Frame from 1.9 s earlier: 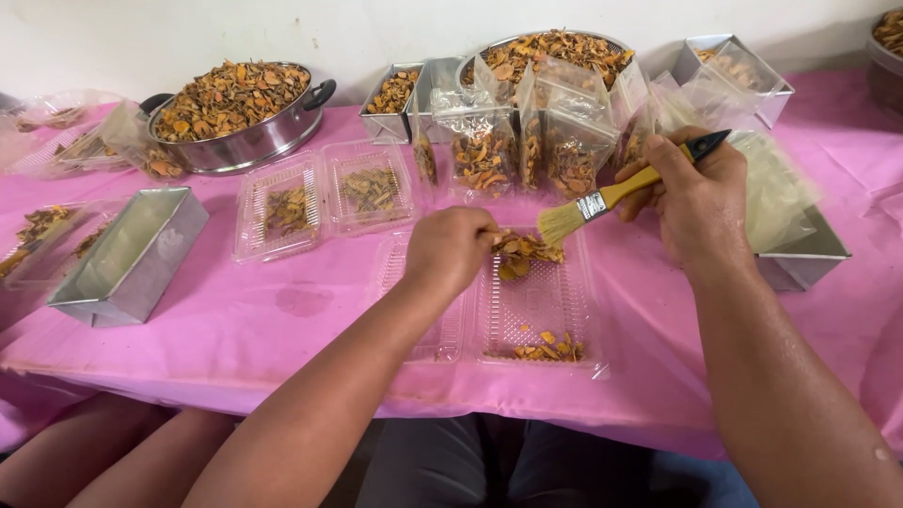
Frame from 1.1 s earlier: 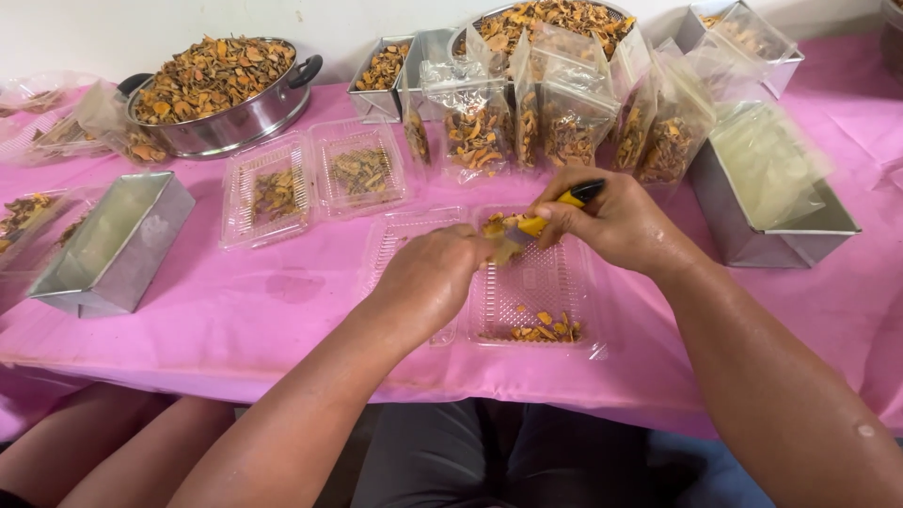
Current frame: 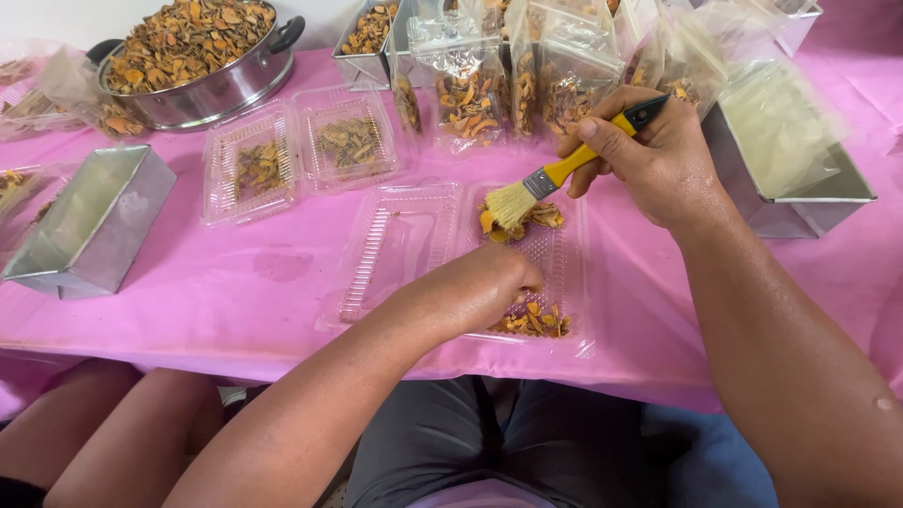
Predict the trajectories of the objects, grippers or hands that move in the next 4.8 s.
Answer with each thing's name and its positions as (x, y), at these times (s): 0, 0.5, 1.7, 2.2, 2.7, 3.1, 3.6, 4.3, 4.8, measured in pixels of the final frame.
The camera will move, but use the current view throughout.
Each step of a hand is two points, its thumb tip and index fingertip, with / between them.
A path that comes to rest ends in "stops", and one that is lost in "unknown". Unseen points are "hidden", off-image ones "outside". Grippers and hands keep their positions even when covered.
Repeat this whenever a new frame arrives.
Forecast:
yellow-handled paintbrush: (570, 164) (575, 199) (570, 200) (571, 196) (572, 193) (605, 165) (587, 168) (571, 174) (615, 120)
left hand: (494, 296)/(502, 301) (501, 311)/(493, 310) (518, 329)/(548, 327) (514, 325)/(514, 322) (503, 310)/(531, 316) (497, 277)/(504, 257) (492, 260)/(492, 249) (473, 239)/(473, 223) (492, 208)/(493, 182)
right hand: (581, 123)/(580, 138) (562, 168)/(563, 183) (558, 167)/(558, 177) (554, 157)/(560, 184) (557, 153)/(562, 180) (632, 107)/(631, 122) (620, 114)/(610, 134) (596, 130)/(588, 145) (645, 70)/(645, 85)

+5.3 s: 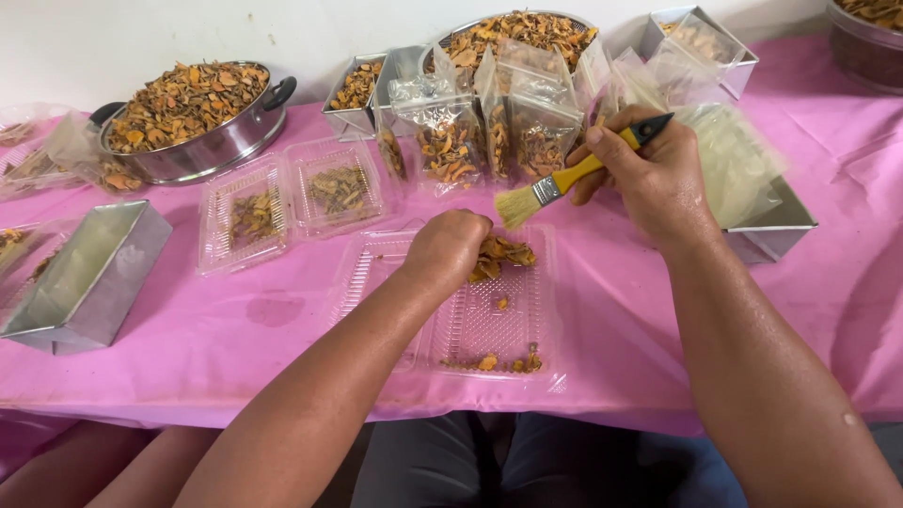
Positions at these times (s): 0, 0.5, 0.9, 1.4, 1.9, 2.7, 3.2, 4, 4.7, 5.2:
yellow-handled paintbrush: (578, 172) (577, 173) (568, 195) (580, 177) (563, 184) (552, 197) stops
left hand: (474, 248)/(482, 251) (480, 255)/(489, 263) (496, 308)/(495, 319) (500, 278)/(507, 268) (466, 232)/(467, 216) (498, 284)/(514, 292) (489, 351)/(518, 366) (471, 344)/(467, 356) (434, 348)/(452, 357) (437, 337)/(459, 358)
right hand: (586, 131)/(589, 142) (584, 134)/(585, 145) (567, 156)/(573, 169) (594, 132)/(593, 147) (583, 144)/(596, 146) (555, 174)/(553, 179) (547, 168)/(557, 178) stops

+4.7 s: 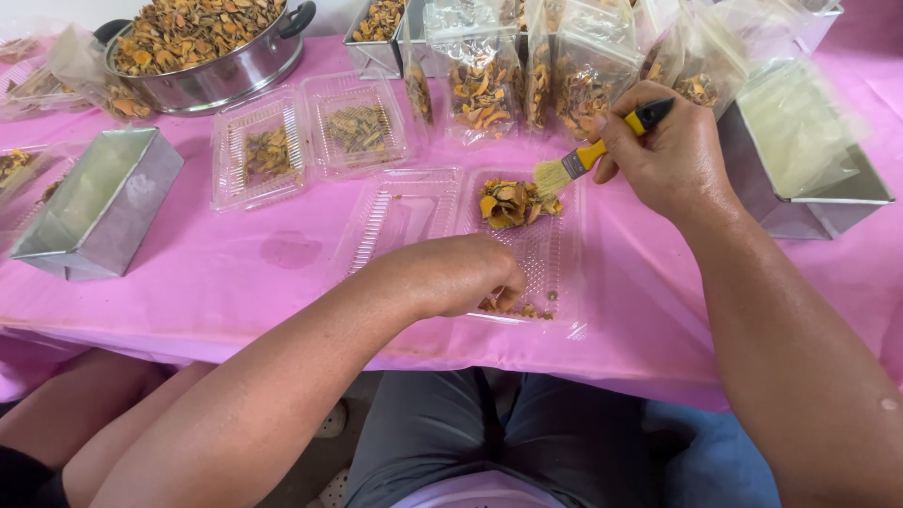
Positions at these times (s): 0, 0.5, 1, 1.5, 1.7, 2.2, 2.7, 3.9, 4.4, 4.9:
yellow-handled paintbrush: (600, 148) (599, 150) (598, 147) (597, 150) (596, 149) (595, 151) (600, 151) (590, 151) (623, 130) (623, 134)
clear plastic clamshell container: (461, 244) (461, 244) (461, 244) (461, 244) (461, 244) (440, 250) (446, 263) stops
left hand: (462, 302)/(481, 312) (465, 290)/(487, 314) (452, 288)/(486, 317) (458, 279)/(502, 320) (473, 342)/(501, 310) (440, 333)/(462, 349) (450, 330)/(487, 322) (477, 201)/(470, 179) (492, 185)/(502, 157) (495, 200)/(505, 201)
right hand: (600, 117)/(607, 130) (602, 116)/(609, 125) (602, 119)/(607, 128) (602, 116)/(612, 126) (602, 117)/(608, 132) (599, 118)/(607, 128) (606, 118)/(614, 130) (616, 111)/(612, 129) (640, 88)/(641, 112) (633, 96)/(643, 109)

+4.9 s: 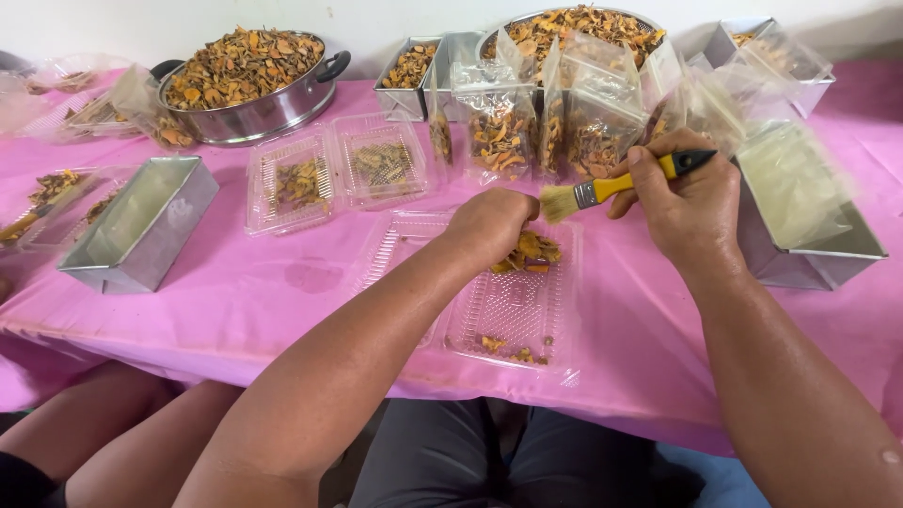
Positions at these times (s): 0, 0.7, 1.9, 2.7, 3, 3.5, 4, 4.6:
yellow-handled paintbrush: (624, 183) (619, 184) (624, 182) (604, 190) (618, 175) (649, 164) (645, 168) (642, 168)
left hand: (505, 237)/(514, 238) (492, 349)/(541, 356) (530, 363)/(547, 370) (485, 223)/(488, 211) (495, 220)/(494, 209) (501, 231)/(507, 220) (506, 247)/(525, 253) (533, 359)/(530, 374)
right hand: (633, 150)/(642, 162) (629, 150)/(634, 168) (631, 152)/(640, 166) (624, 161)/(629, 169) (652, 145)/(654, 153) (674, 121)/(686, 145) (664, 126)/(672, 148) (660, 126)/(669, 149)

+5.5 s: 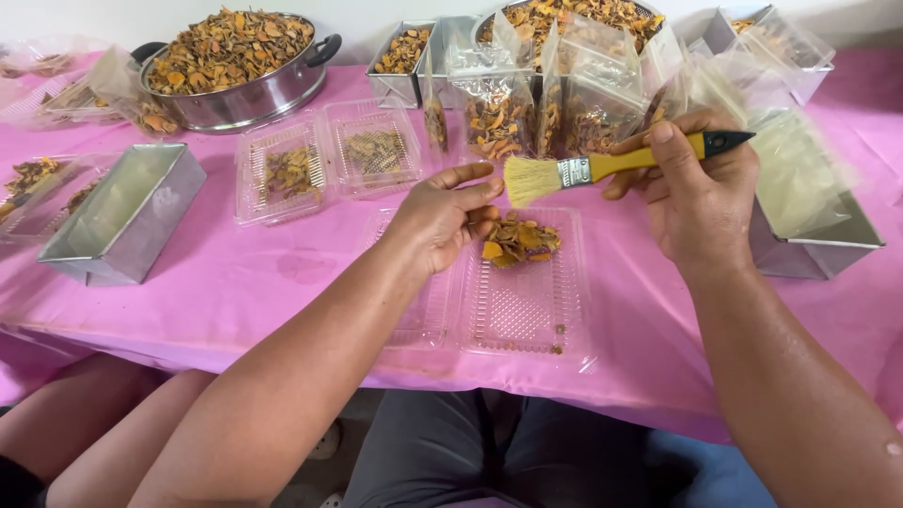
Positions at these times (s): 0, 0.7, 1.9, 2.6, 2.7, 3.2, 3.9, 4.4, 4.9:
yellow-handled paintbrush: (624, 161) (666, 149) (709, 132) (709, 135) (705, 138) (696, 144) (604, 265) (616, 253) (616, 253)
clear plastic clamshell container: (460, 282) (460, 282) (493, 339) (493, 285) (496, 286) (530, 285) (539, 261) stops
small heap of dried turmeric slices: (519, 241) (519, 241) (434, 286) (446, 342) (448, 339) (463, 324) (493, 289) stops
left hand: (498, 189)/(494, 171) (507, 221)/(521, 208) (391, 347)/(405, 352) (520, 365)/(541, 366) (523, 356)/(549, 367) (524, 370)/(548, 335) (422, 195)/(428, 195) (420, 186)/(433, 168) (428, 177)/(437, 157)
right hand: (659, 130)/(663, 143) (700, 106)/(705, 131) (745, 92)/(762, 109) (761, 100)/(716, 124) (757, 103)/(718, 125) (727, 102)/(735, 122) (690, 312)/(592, 288) (458, 250)/(448, 245) (498, 224)/(505, 234)

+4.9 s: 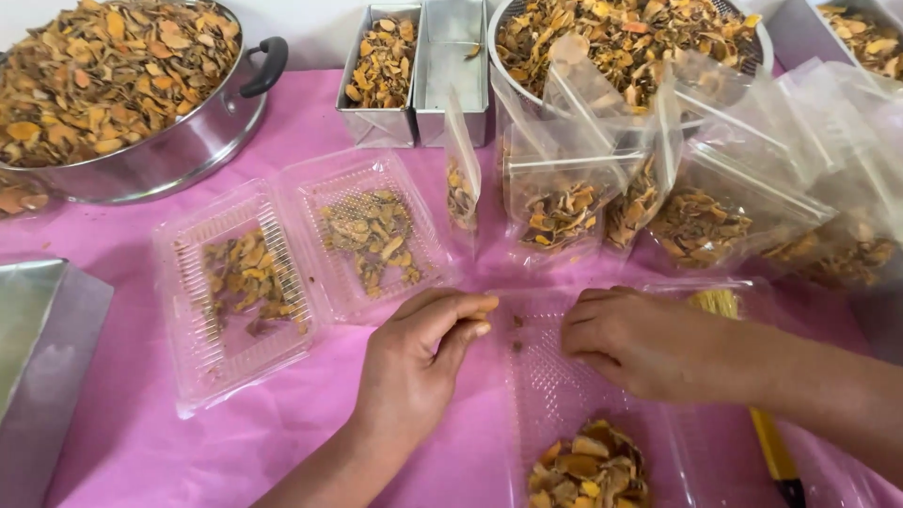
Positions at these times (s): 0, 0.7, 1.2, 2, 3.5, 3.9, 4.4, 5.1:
empty clear zip bag: hidden hidden hidden hidden outside outside (864, 314) (543, 355)
left hand: (481, 327)/(497, 303) (445, 344)/(501, 287) (479, 331)/(512, 301) (475, 329)/(498, 289) (519, 303)/(541, 259) (541, 313)/(560, 263) (654, 455)/(566, 239) (633, 398)/(410, 246)
right hand: (575, 360)/(583, 371) (521, 347)/(513, 342) (534, 350)/(535, 337) outside outside outside outside (653, 387)/(605, 309)

